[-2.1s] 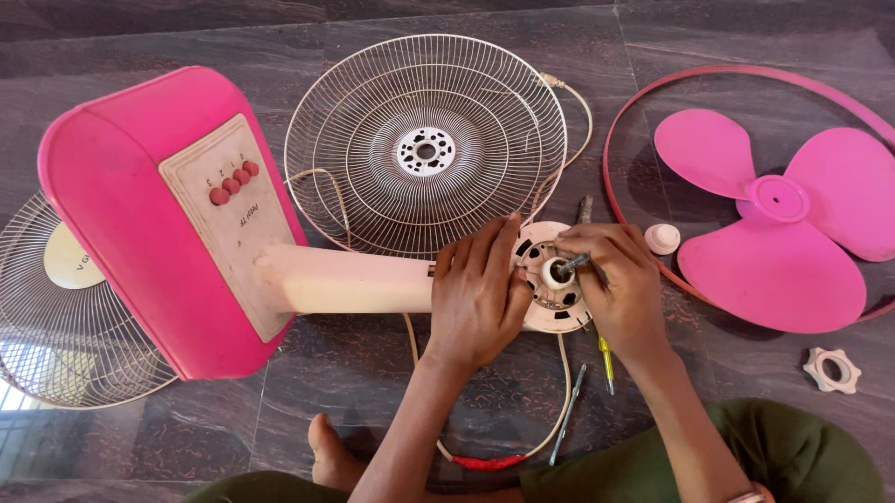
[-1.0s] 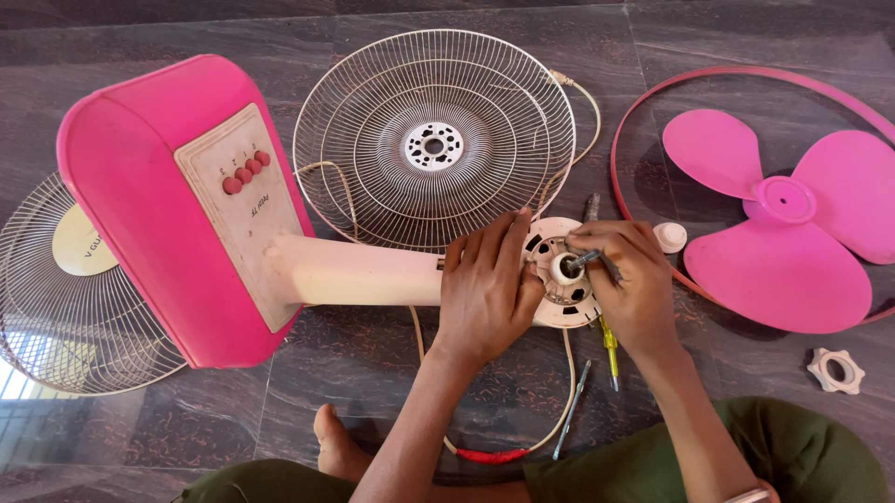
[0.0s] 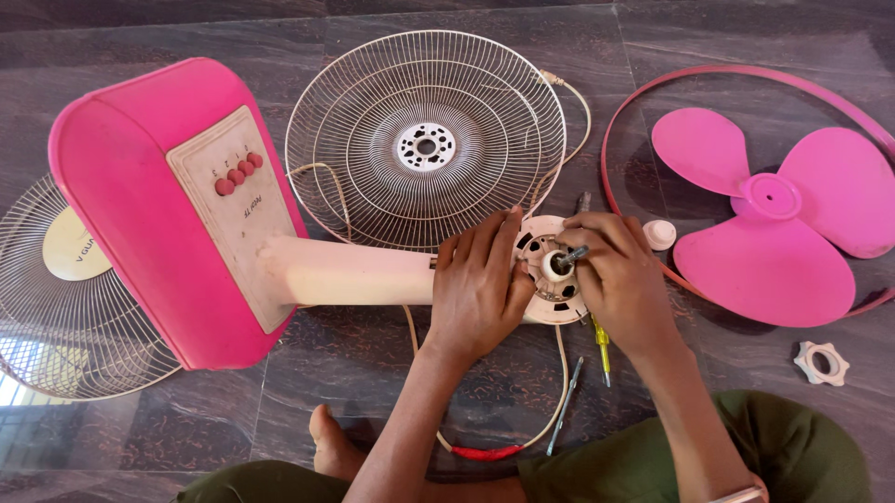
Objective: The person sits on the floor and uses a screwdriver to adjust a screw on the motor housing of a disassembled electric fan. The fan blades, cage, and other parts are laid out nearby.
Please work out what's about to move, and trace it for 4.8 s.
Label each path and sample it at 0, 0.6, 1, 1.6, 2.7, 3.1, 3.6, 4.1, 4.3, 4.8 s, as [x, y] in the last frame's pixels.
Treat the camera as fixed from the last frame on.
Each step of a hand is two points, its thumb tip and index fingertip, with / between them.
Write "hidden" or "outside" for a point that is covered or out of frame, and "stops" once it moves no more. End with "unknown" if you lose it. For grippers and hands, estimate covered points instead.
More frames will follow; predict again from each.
yellow screwdriver: [601, 337] [601, 337] [601, 337] [601, 327] [594, 189] [606, 194] [592, 206] [589, 207] [590, 213] [564, 195]
right hand: [582, 257]/[565, 241] [584, 262]/[561, 244] [617, 252]/[620, 228] [588, 282]/[598, 268] [639, 226]/[715, 181] [657, 224]/[693, 193] [614, 245]/[654, 223] [610, 245]/[651, 218] [611, 258]/[684, 221] [619, 244]/[638, 205]

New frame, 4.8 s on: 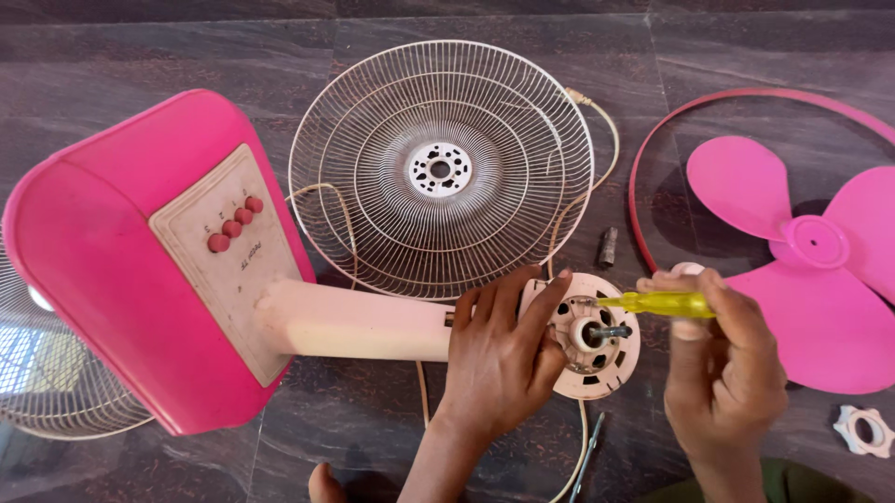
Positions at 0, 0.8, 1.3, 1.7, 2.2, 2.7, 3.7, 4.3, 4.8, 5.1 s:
right hand: [681, 318]/[712, 279] [679, 305]/[703, 294] [685, 303]/[700, 287] [682, 300]/[693, 276] [694, 308]/[704, 281] [689, 298]/[705, 285] [687, 302]/[706, 292] [682, 302]/[705, 285] [681, 301]/[715, 279] [685, 298]/[705, 280]

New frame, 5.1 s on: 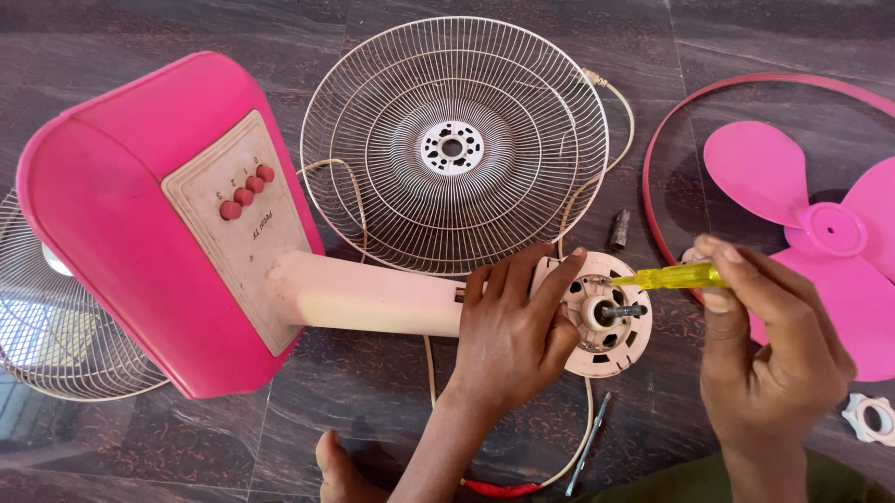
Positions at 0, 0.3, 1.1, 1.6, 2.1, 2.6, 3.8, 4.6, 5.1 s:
left hand: [555, 315]/[572, 254] [556, 314]/[572, 253] [556, 315]/[572, 252] [557, 315]/[574, 254] [558, 313]/[573, 252] [556, 313]/[573, 251] [554, 314]/[566, 243] stops
right hand: [707, 281]/[729, 263] [701, 284]/[734, 269] [694, 286]/[734, 268] [701, 286]/[742, 261] [700, 285]/[749, 272] [684, 278]/[730, 253] [700, 277]/[729, 234] [675, 283]/[692, 259] [688, 281]/[704, 264]

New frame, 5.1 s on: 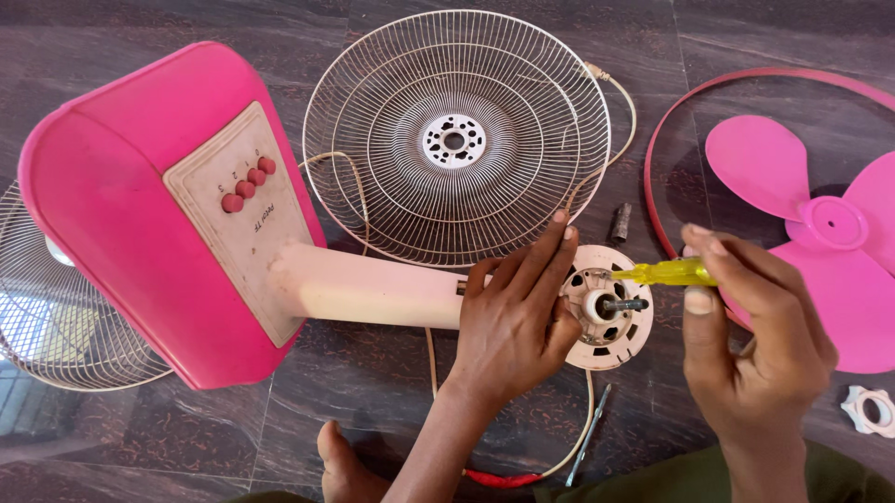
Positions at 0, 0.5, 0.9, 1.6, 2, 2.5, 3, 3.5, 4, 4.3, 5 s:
right hand: [691, 275]/[707, 258] [670, 279]/[704, 249] [662, 287]/[714, 262] [689, 269]/[708, 252] [694, 273]/[709, 249] [694, 271]/[714, 250] [711, 271]/[730, 245] [692, 269]/[726, 246] [701, 266]/[736, 236] [710, 259]/[728, 237] [698, 266]/[738, 251]

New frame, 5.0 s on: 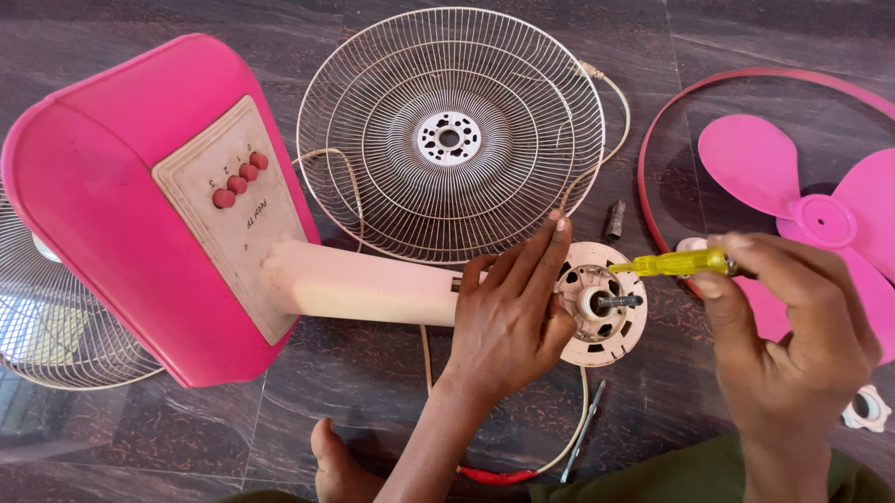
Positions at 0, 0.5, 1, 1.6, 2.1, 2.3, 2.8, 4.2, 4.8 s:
right hand: [695, 266]/[736, 251] [703, 270]/[729, 250] [712, 260]/[743, 248] [709, 265]/[732, 224] [709, 258]/[727, 229] [706, 260]/[728, 228] [701, 262]/[728, 237] [704, 269]/[742, 262] [696, 267]/[726, 237]

